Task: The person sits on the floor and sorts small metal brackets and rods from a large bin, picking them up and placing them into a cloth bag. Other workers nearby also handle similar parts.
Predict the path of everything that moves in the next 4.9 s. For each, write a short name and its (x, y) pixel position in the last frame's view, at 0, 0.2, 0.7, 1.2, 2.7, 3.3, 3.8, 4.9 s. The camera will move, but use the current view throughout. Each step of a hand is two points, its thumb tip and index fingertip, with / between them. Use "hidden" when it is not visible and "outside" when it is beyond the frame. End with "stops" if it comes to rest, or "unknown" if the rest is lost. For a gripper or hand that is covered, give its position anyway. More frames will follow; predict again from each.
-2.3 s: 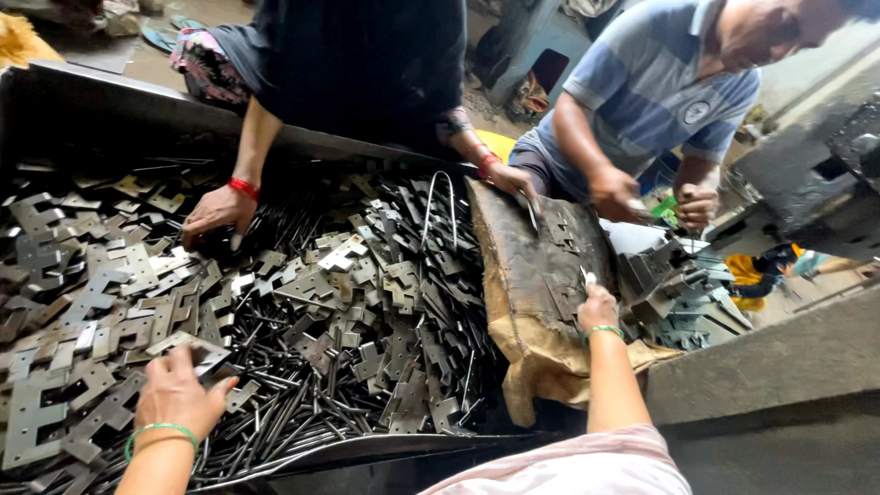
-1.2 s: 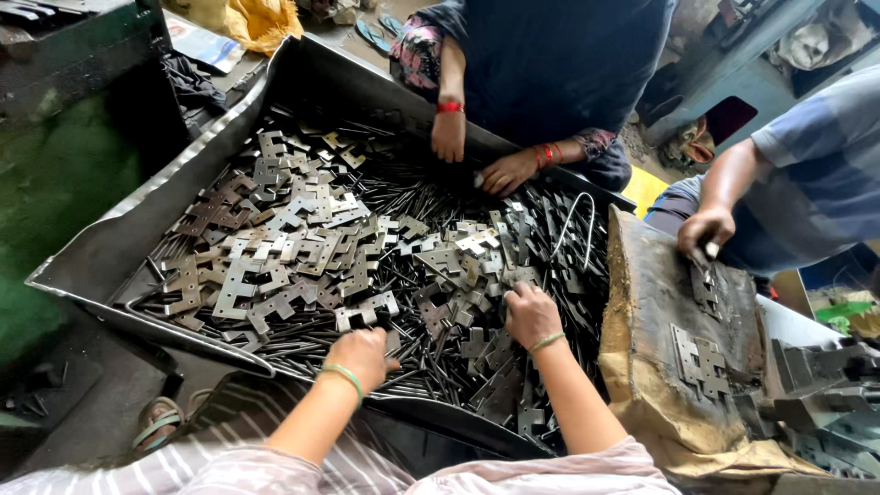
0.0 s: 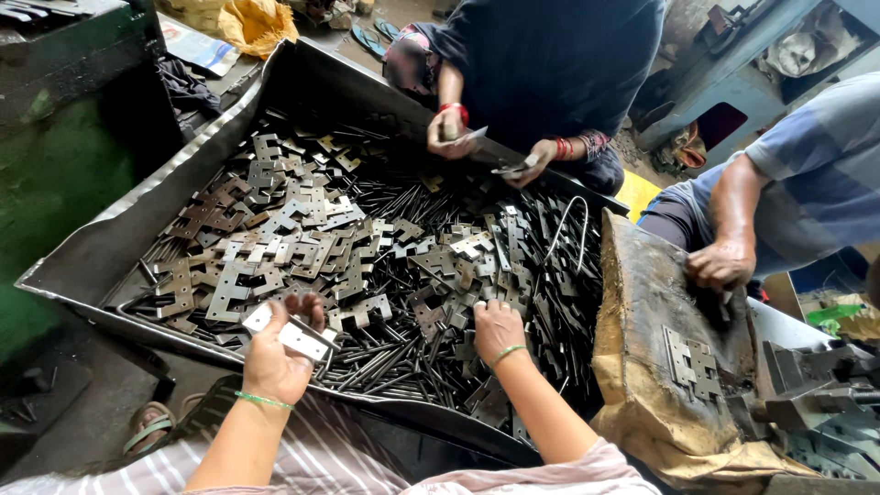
notched metal hinge plate: (289, 334) (304, 332) (375, 363) (529, 325) (677, 354) (677, 354) hidden hidden
notched metal hinge plate: hidden (453, 286) (397, 391) (518, 340) (710, 372) (710, 372) hidden hidden
notched metal hinge plate: hidden hidden hidden hidden (407, 345) (376, 354) (393, 343) (681, 364)
notched metal hinge plate: hidden hidden hidden hidden (509, 351) (514, 331) (406, 380) (712, 374)
left hand: (284, 302)/(299, 302) (330, 325)/(337, 316) (382, 337)/(406, 348) (368, 351)/(346, 309) (408, 359)/(394, 346) (389, 329)/(396, 329) (406, 322)/(414, 342) (344, 307)/(347, 302)
right hand: (485, 324)/(482, 311) (490, 313)/(484, 299) (407, 399)/(399, 364) (524, 356)/(528, 325) (518, 347)/(518, 332) (514, 355)/(523, 317) (419, 388)/(410, 357) (559, 345)/(569, 328)

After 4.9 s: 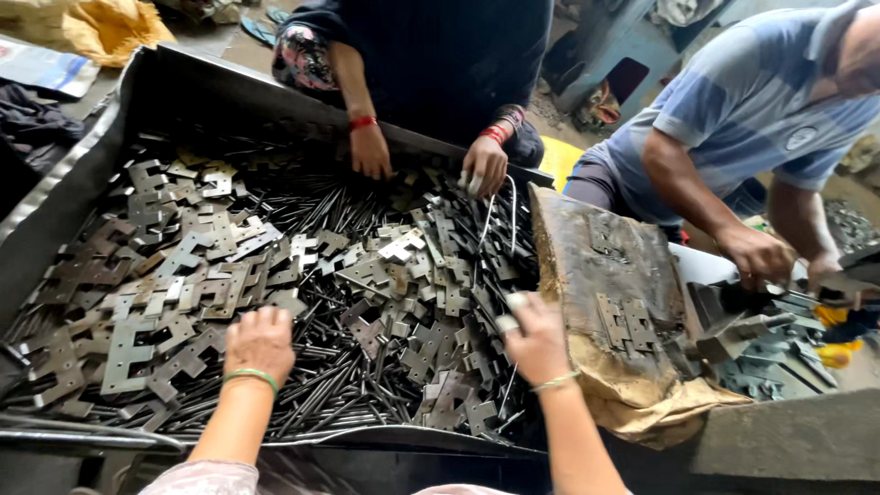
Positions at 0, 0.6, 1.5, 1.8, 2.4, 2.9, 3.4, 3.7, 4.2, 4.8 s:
notched metal hinge plate: (286, 304) (252, 323) (375, 363) (412, 329) (617, 326) (617, 326) hidden hidden hidden hidden
notched metal hinge plate: hidden hidden hidden hidden hidden (270, 332) (333, 371) (242, 364) (356, 352) (648, 300)
notched metal hinge plate: hidden hidden hidden hidden hidden hidden (460, 352) (459, 331) (390, 375) (650, 306)
left hand: (278, 331)/(280, 325) (266, 304)/(278, 294) (364, 337)/(385, 328) (404, 340)/(390, 322) (389, 358)/(385, 348) (288, 314)/(304, 313) (347, 380)/(333, 367) (261, 323)/(272, 314) (384, 339)/(380, 341) (274, 337)/(276, 329)
right hand: (506, 324)/(512, 304) (441, 369)/(416, 347) (400, 355)/(402, 317) (431, 356)/(425, 312) (546, 320)/(549, 302) (488, 342)/(468, 335) (481, 375)/(472, 340) (480, 340)/(472, 326) (399, 377)/(386, 343) (645, 321)/(650, 300)

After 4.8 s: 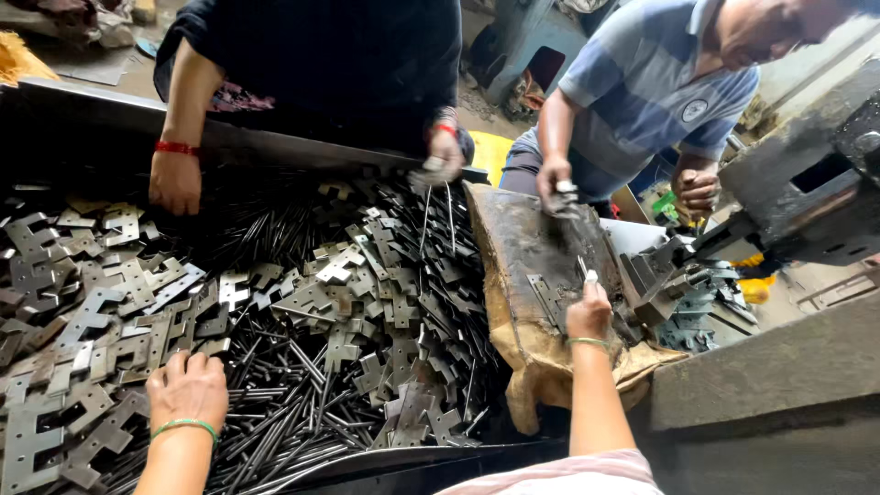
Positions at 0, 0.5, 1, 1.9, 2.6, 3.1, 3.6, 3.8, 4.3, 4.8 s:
notched metal hinge plate: (583, 275) (574, 310) (574, 310) hidden hidden hidden hidden hidden hidden hidden
notched metal hinge plate: (587, 281) (585, 307) hidden hidden hidden hidden hidden hidden hidden hidden
notched metal hinge plate: hidden hidden hidden (146, 437) (267, 435) (347, 369) (500, 292) hidden hidden hidden
notched metal hinge plate: hidden hidden hidden hidden hidden hidden hidden hidden (207, 457) (280, 386)
left hand: (211, 380)/(214, 370) (308, 408)/(299, 407) (296, 389)/(268, 357) (128, 420)/(158, 395) (193, 423)/(257, 400) (237, 438)/(241, 383) (247, 433)/(244, 414) (233, 431)/(234, 415) (181, 410)/(177, 412) (266, 395)/(264, 389)
right hand: (585, 294)/(587, 274) (470, 335)/(465, 319) (442, 402)/(429, 387) (345, 390)/(329, 390) (290, 431)/(271, 405) (374, 382)/(360, 354) (504, 310)/(509, 288) (539, 306)/(539, 282) (406, 414)/(383, 376) (428, 379)/(420, 360)

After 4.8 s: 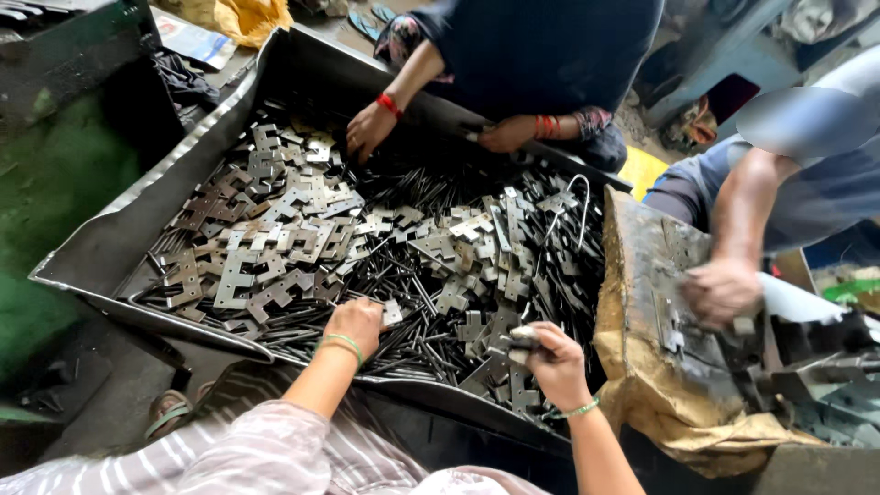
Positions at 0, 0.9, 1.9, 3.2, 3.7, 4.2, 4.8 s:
notched metal hinge plate: (389, 313) (398, 306) (396, 350) (663, 340) (663, 340) (663, 340) hidden
notched metal hinge plate: (517, 344) (532, 335) (450, 332) hidden hidden hidden hidden
notched metal hinge plate: hidden hidden hidden (468, 334) (516, 316) (499, 328) (421, 341)
left hand: (374, 318)/(374, 313) (385, 301)/(388, 300) (396, 324)/(416, 319) (383, 302)/(393, 313) (360, 295)/(370, 287) (386, 303)/(391, 298) (391, 333)/(399, 322)
right hand: (517, 356)/(516, 335) (547, 335)/(549, 316) (453, 345)/(455, 304) (466, 353)/(468, 314) (550, 297)/(518, 284) (498, 322)/(493, 305) (444, 349)/(437, 315)

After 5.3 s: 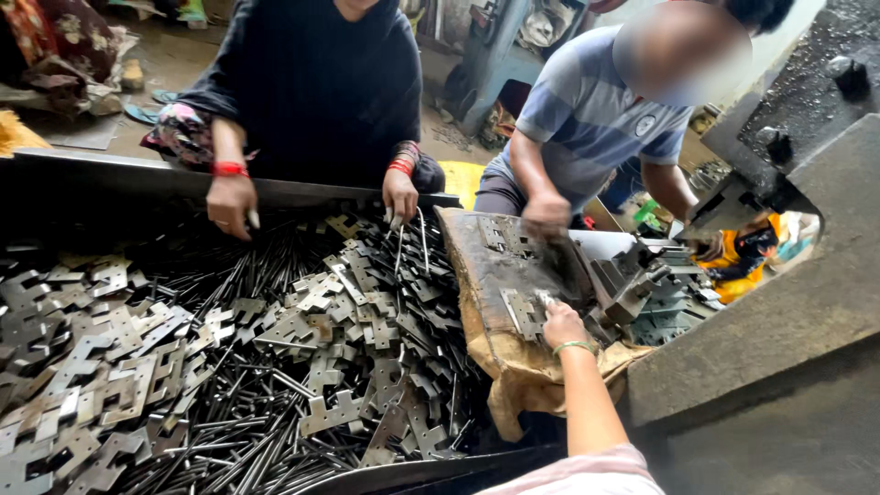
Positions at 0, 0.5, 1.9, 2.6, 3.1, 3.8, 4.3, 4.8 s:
long bent metal rod: hidden hidden (119, 333) (298, 352) (375, 322) (158, 404) (364, 365) hidden
left hand: (189, 421)/(215, 403) outside outside outside outside outside outside outside
right hand: (555, 306)/(554, 302) (379, 330)/(368, 315) (185, 348)/(173, 317) (377, 369)/(341, 327) (411, 382)/(395, 336) (260, 385)/(210, 373) (434, 364)/(406, 335) (387, 370)/(383, 326)

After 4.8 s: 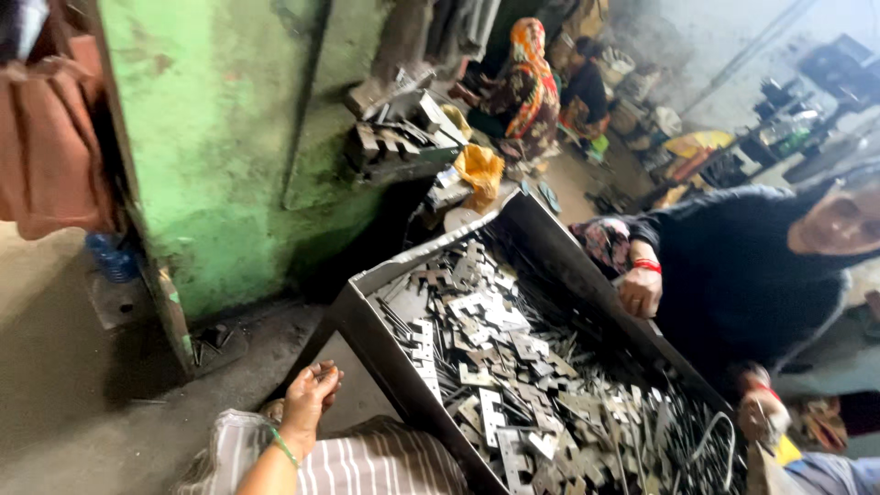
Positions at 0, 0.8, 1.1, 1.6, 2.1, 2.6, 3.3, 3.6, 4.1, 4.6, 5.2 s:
notched metal hinge plate: hidden hidden hidden hidden outside outside (623, 477) (597, 462) outside outside outside
notched metal hinge plate: hidden hidden hidden hidden hidden hidden hidden hidden (534, 438) (546, 438) (519, 407)
left hand: (333, 369)/(332, 365) (308, 365)/(311, 357) (419, 358)/(420, 347) (487, 437)/(473, 389) (522, 427)/(524, 398) (489, 384)/(491, 374) (523, 393)/(526, 392) (548, 427)/(555, 440) (514, 481)/(524, 459) (517, 453)/(533, 454) (508, 403)/(509, 385)
right hand: (582, 481)/(605, 448) (494, 433)/(498, 395) outside/(707, 494) outside/(598, 493) outside outside outside/(600, 480) outside/(576, 459) outside outside/(631, 480) (587, 460)/(587, 449)

